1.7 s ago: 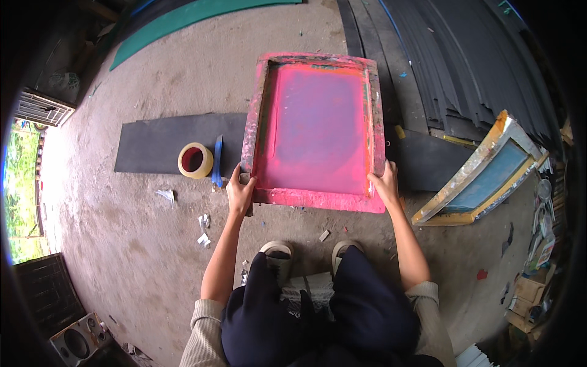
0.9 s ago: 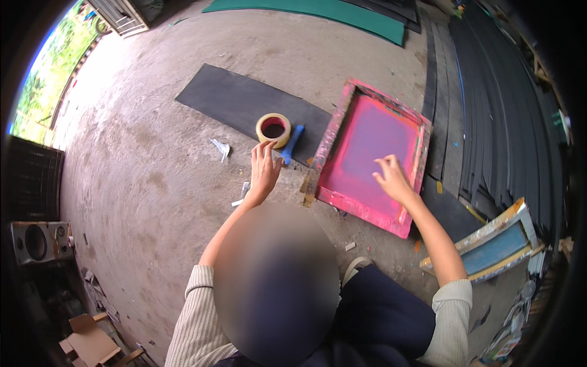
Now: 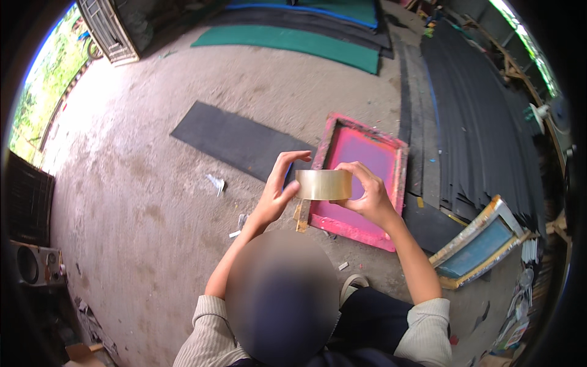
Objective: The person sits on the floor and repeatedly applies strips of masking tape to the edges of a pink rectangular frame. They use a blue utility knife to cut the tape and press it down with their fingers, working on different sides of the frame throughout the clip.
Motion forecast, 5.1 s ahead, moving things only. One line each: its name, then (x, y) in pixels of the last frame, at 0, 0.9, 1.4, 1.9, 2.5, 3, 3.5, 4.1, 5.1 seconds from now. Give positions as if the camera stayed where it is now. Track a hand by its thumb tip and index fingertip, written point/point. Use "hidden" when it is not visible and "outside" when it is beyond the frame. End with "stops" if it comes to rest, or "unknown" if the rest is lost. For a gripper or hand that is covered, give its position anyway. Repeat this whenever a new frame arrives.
yellowish tape roll: (324, 184) (408, 251) (386, 212) (358, 192) (270, 201) (274, 199) (270, 209) (275, 207) (278, 209)
strip of clear tape: hidden hidden hidden (382, 189) (336, 231) stops
left hand: (300, 182)/(308, 159) (413, 249)/(420, 240) (401, 201)/(398, 179) (362, 200)/(350, 177) (281, 196)/(264, 195) (286, 195)/(274, 192) (276, 199)/(266, 198) (285, 201)/(277, 196) (282, 199)/(273, 202)
right hand: (336, 201)/(338, 170) (405, 264)/(428, 229) (408, 195)/(413, 193) (398, 188)/(398, 189) (382, 245)/(401, 239) (381, 247)/(395, 247) (382, 247)/(396, 247) (370, 239)/(378, 232) (277, 180)/(293, 169)

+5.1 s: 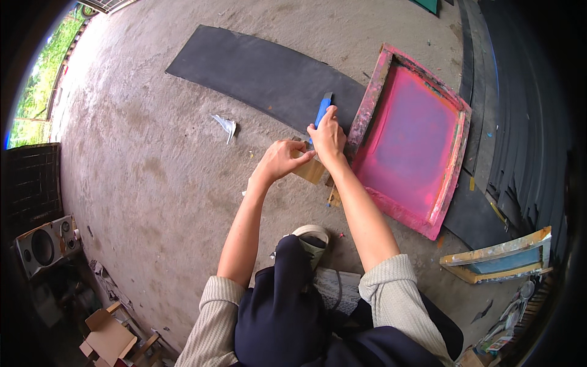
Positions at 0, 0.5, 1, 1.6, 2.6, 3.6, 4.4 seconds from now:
yellowish tape roll: (308, 167) (309, 166) (308, 166) (306, 166) (274, 112) (294, 97) (294, 97)
blue utility knife: (322, 115) (359, 198) (340, 210) (349, 208) (372, 166) (327, 117) (327, 117)
strip of clear tape: (381, 202) (388, 205) (388, 206) (393, 206) stops
left hand: (315, 155)/(302, 155) (315, 150)/(303, 148) (314, 150)/(303, 148) (312, 150)/(304, 148) (281, 118)/(271, 109) (346, 180)/(346, 171) (340, 177)/(344, 169)
right hand: (310, 124)/(332, 111) (355, 191)/(357, 194) (334, 208)/(334, 213) (345, 205)/(348, 207) (364, 161)/(369, 162) (435, 225)/(435, 215) (430, 221)/(433, 219)

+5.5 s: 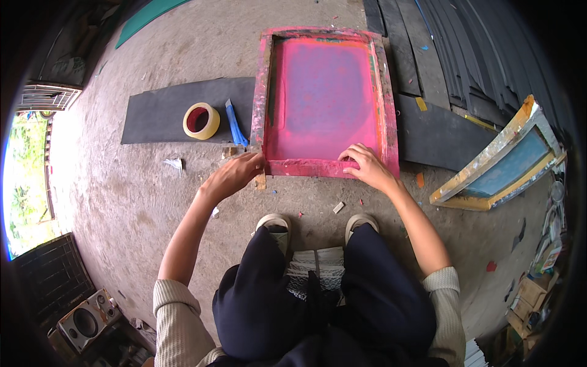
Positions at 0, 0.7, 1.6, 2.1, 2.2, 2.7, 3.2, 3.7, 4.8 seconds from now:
strip of clear tape: (312, 167) (320, 155) (340, 146) (328, 149) (327, 154) (323, 160) (322, 156) (324, 149) (321, 157)
left hand: (261, 170)/(260, 165) (231, 148)/(224, 134) (213, 138)/(213, 130) (248, 146)/(244, 143) (256, 150)/(252, 148) (264, 154)/(261, 150) (266, 152)/(262, 147) (264, 140)/(258, 136) (267, 156)/(265, 147)
right hand: (345, 171)/(343, 161) (395, 154)/(396, 149) (453, 136)/(452, 130) (405, 147)/(411, 134) (394, 152)/(400, 141) (383, 158)/(385, 155) (383, 157)/(385, 156) (388, 146)/(390, 144) (382, 159)/(382, 156)

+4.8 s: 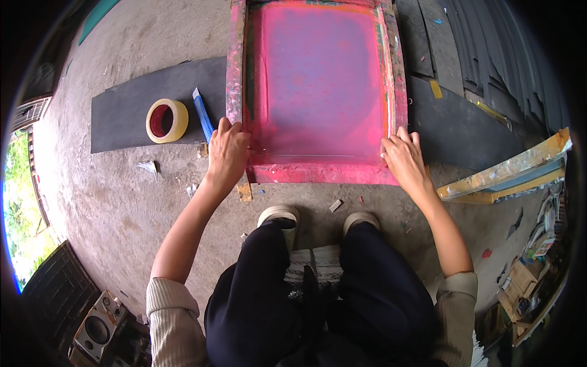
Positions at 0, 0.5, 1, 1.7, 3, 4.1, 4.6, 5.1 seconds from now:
pink screen-printing frame: (317, 86) (317, 86) (317, 86) (317, 86) (331, 84) (324, 84) stops
strip of clear tape: (316, 153) (317, 154) (316, 154) (316, 154) (320, 160) (328, 159) (318, 162) (322, 160)
left hand: (250, 153)/(247, 143) (249, 153)/(252, 144) (250, 154)/(249, 144) (250, 154)/(246, 142) (351, 170)/(377, 171) (376, 171)/(381, 141) (348, 171)/(375, 168) (265, 146)/(284, 130)
right hand: (388, 153)/(387, 150) (386, 155)/(387, 151) (386, 155)/(386, 149) (390, 155)/(385, 145) (392, 140)/(403, 123) (394, 140)/(404, 123) (394, 141)/(403, 124) (373, 155)/(356, 138)

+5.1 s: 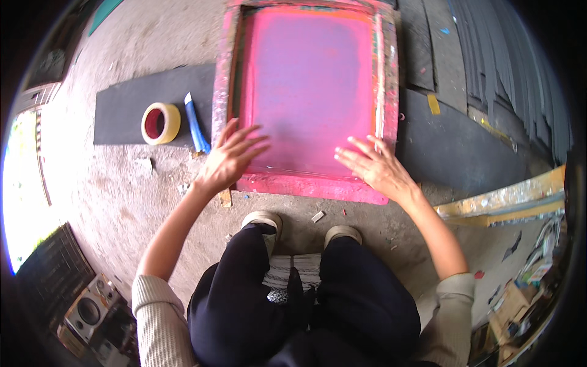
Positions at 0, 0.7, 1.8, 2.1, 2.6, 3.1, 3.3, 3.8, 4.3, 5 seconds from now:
left hand: (249, 155)/(267, 141) (229, 161)/(218, 142) (227, 162)/(217, 143) (250, 183)/(246, 155) (268, 196)/(273, 171) (281, 195)/(287, 173) (295, 192)/(300, 176) (307, 188)/(313, 165) (308, 195)/(323, 158) (312, 192)/(322, 167)
right hand: (359, 169)/(340, 152) (274, 169)/(246, 168) (268, 166)/(255, 166) (294, 187)/(292, 160) (288, 198)/(287, 172) (321, 197)/(323, 179) (315, 192)/(315, 178) (335, 202)/(340, 178) (325, 206)/(329, 179) (327, 203)/(339, 180)

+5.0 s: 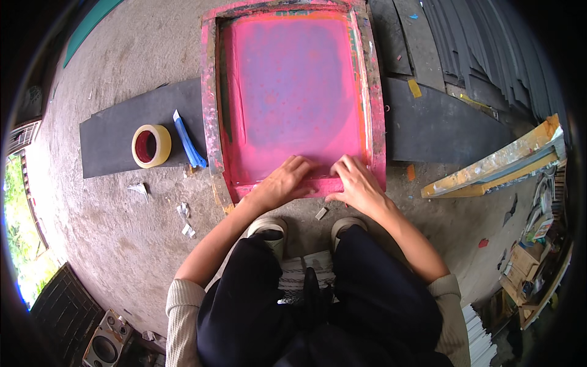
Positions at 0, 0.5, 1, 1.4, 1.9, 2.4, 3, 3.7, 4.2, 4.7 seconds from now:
pink screen-printing frame: (293, 97) (295, 96) (296, 97) (294, 97) (292, 92) (292, 82) (292, 72) stops
yellowish tape roll: (151, 146) (151, 146) (151, 146) (151, 146) (151, 146) (151, 146) (151, 146) (154, 142) (123, 239) outside
left hand: (313, 189)/(319, 163) (316, 190)/(322, 176) (354, 186)/(361, 173) (313, 190)/(327, 170) (245, 188)/(248, 176) (270, 179)/(280, 155) (249, 178)/(243, 159) (175, 148)/(164, 137) (99, 234)/(104, 212) outside
right hand: (328, 198)/(336, 174) (362, 192)/(358, 176) (364, 193)/(369, 171) (361, 196)/(367, 166) (338, 191)/(336, 166) (304, 181)/(300, 156) (327, 162)/(327, 128) (193, 143)/(183, 130) (178, 255)/(115, 193) outside

